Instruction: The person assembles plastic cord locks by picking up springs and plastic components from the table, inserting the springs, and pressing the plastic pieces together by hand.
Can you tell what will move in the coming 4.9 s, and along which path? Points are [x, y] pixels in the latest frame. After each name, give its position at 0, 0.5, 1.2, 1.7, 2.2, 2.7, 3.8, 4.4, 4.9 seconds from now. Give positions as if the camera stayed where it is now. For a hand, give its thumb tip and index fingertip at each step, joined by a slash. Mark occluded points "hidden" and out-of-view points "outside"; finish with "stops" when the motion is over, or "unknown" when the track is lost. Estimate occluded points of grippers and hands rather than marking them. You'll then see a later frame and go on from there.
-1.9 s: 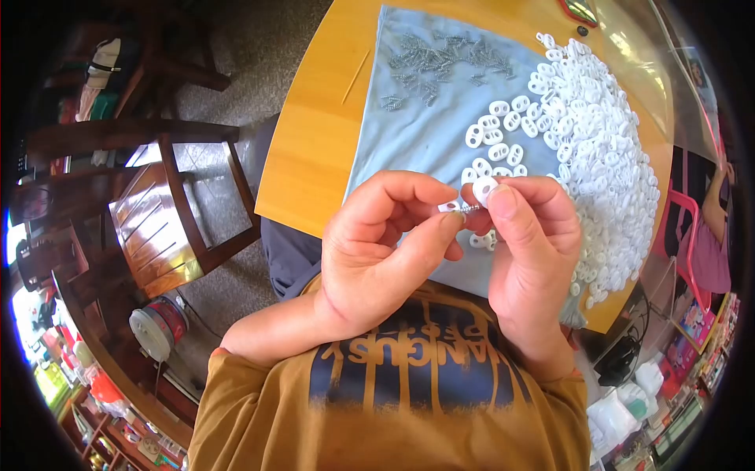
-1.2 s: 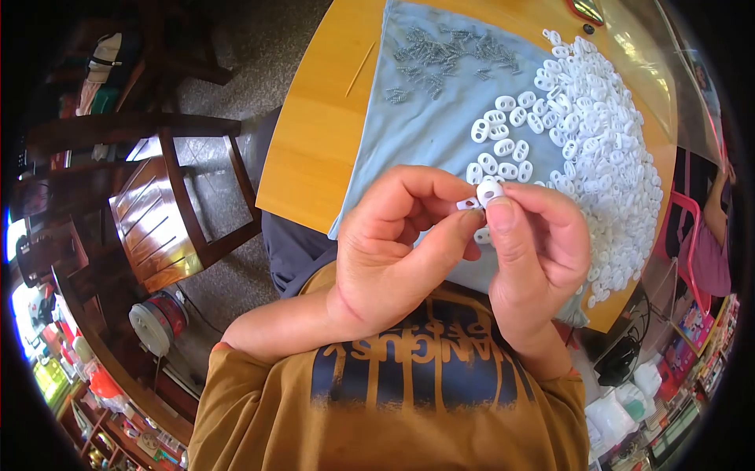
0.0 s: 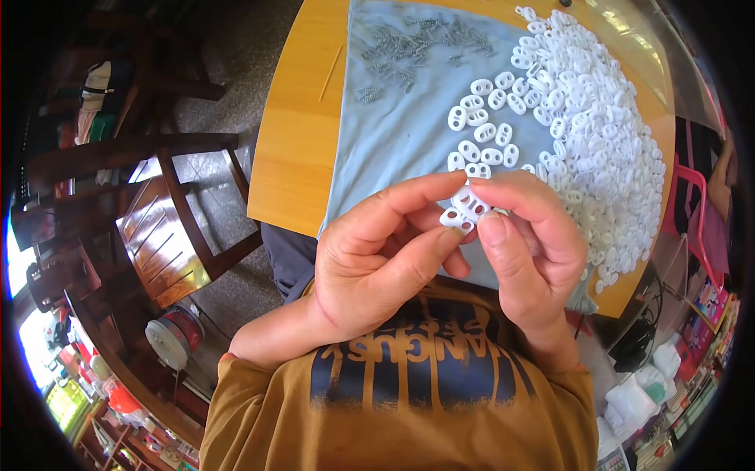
white plastic cord lock plunger: [457, 221] [460, 229] [462, 243] [467, 248] [469, 257] [470, 270] [535, 277] [586, 226] [566, 198]
white oval cord lock housing: [471, 205] [472, 214] [472, 230] [477, 234] [478, 241] [475, 256] [539, 263] [587, 212] [566, 188]
left hand: [449, 245]/[458, 176] [448, 249]/[455, 180] [452, 267]/[463, 198] [449, 273]/[458, 203] [448, 282]/[463, 217] [451, 290]/[462, 235] [494, 304]/[512, 245] [535, 258]/[572, 186] [527, 228]/[550, 167]
right hand: [487, 223]/[481, 190] [488, 224]/[478, 196] [488, 239]/[480, 213] [471, 269]/[476, 215] [473, 279]/[478, 221] [478, 289]/[472, 238] [542, 289]/[560, 230] [585, 247]/[607, 176] [561, 216]/[572, 152]

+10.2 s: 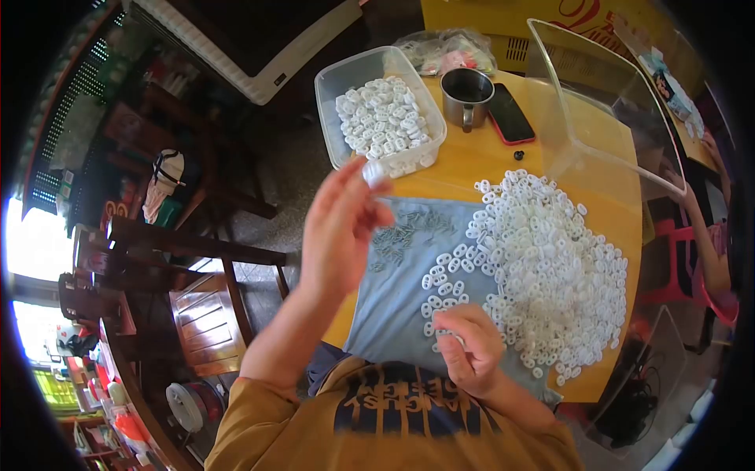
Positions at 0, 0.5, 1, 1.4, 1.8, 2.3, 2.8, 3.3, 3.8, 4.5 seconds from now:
left hand: [358, 183]/[364, 164] outside outside outside [458, 359]/[465, 350] [429, 326]/[446, 304] [439, 324]/[459, 308] [469, 319]/[496, 304] [493, 289]/[505, 279] [495, 285]/[501, 280]
right hand: [437, 340]/[439, 318] [406, 388]/[405, 379] [405, 387]/[402, 381] [403, 395]/[402, 388] [393, 408]/[400, 399] stops

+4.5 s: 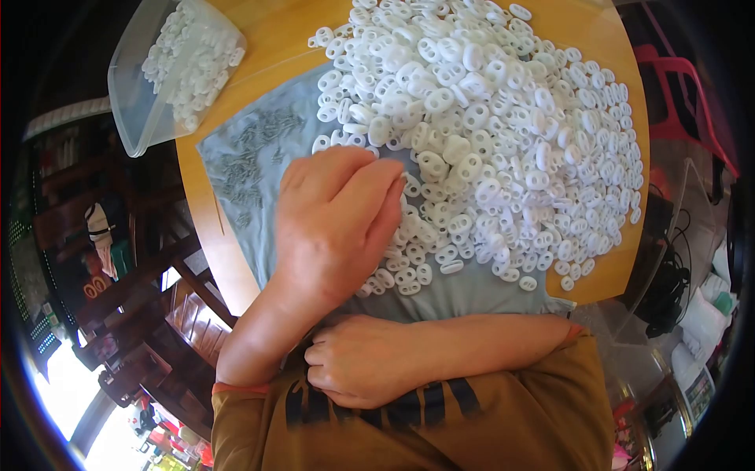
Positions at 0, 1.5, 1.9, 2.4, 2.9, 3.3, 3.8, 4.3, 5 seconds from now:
white plastic cord lock plunger: hidden [278, 304] [282, 305] [283, 306] [269, 304] [258, 302] hidden hidden [242, 315]
small metal coil spring: hidden hidden hidden [259, 169] [247, 204] [238, 238] [249, 304] [242, 305] [244, 316]
left hand: [388, 183]/[391, 173] [278, 310]/[274, 295] [284, 313]/[279, 299] [283, 312]/[280, 301] unknown
right hand: [331, 390]/[339, 377] [327, 374]/[320, 367] [263, 183]/[267, 178] [269, 166]/[271, 159] [270, 167]/[275, 163] [242, 239]/[243, 236] [251, 303]/[251, 299] [234, 310]/[247, 302] [244, 318]/[248, 311]

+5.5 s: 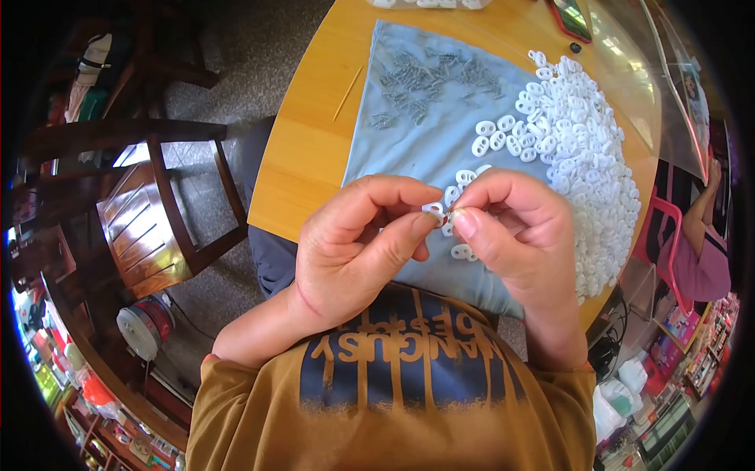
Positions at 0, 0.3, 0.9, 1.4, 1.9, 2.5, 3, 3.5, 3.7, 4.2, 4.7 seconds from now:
white plastic cord lock plunger: [434, 212] [432, 209] [432, 210] [430, 217] [433, 229] [440, 221] [437, 224] [441, 226] [443, 226] [402, 213] [378, 213]
small metal coil spring: [448, 215] [446, 212] [443, 213] [441, 220] [445, 222] [449, 223] [449, 229] [435, 223] [429, 221] [416, 216] [392, 217]
left hand: [426, 230]/[432, 194] [425, 225]/[431, 192] [425, 225]/[431, 199] [418, 229]/[422, 207] [411, 234]/[418, 221] [418, 242]/[425, 226] [422, 246]/[422, 216] [421, 246]/[426, 222] [420, 244]/[426, 225] [393, 227]/[390, 203] [369, 223]/[367, 196]
right hand: [459, 220]/[458, 214] [458, 217]/[459, 211] [454, 218]/[459, 213] [451, 225]/[456, 220] [446, 232]/[452, 226] [452, 229]/[459, 214] [452, 235]/[458, 221] [451, 237]/[457, 232] [452, 236]/[457, 232] [482, 223]/[485, 202] [465, 238]/[454, 218]

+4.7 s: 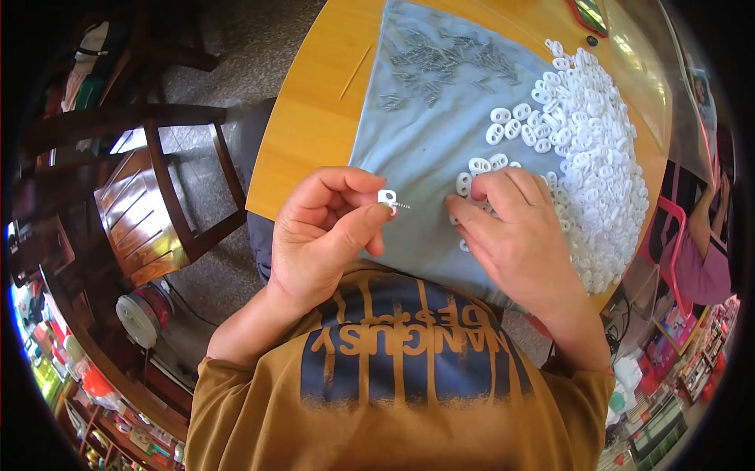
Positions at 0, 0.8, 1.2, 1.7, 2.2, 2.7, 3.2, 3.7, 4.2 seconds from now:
white plastic cord lock plunger: [387, 201] [439, 211] [436, 214] [433, 221] [433, 222] [436, 223] [449, 222] [455, 230] [465, 241]
small metal coil spring: [402, 206] [456, 220] [455, 222] [449, 226] [451, 221] [450, 223] hidden hidden hidden
white oval cord lock housing: hidden [472, 221] [461, 220] [461, 233] [473, 215] [465, 219] [465, 214] [465, 218] [472, 228]
left hand: [377, 212]/[375, 183] [426, 215]/[432, 179] [415, 224]/[431, 187] [416, 230]/[424, 203] [421, 229]/[420, 208] [424, 227]/[424, 207] [429, 234]/[435, 208] [436, 245]/[443, 193] [442, 258]/[457, 204]
right hand: [476, 230]/[467, 209] [475, 240]/[477, 204] [467, 242]/[457, 212] [480, 247]/[464, 207] [488, 239]/[476, 189] [463, 240]/[469, 201] [464, 235]/[465, 190] [452, 250]/[463, 188] [461, 261]/[464, 196]

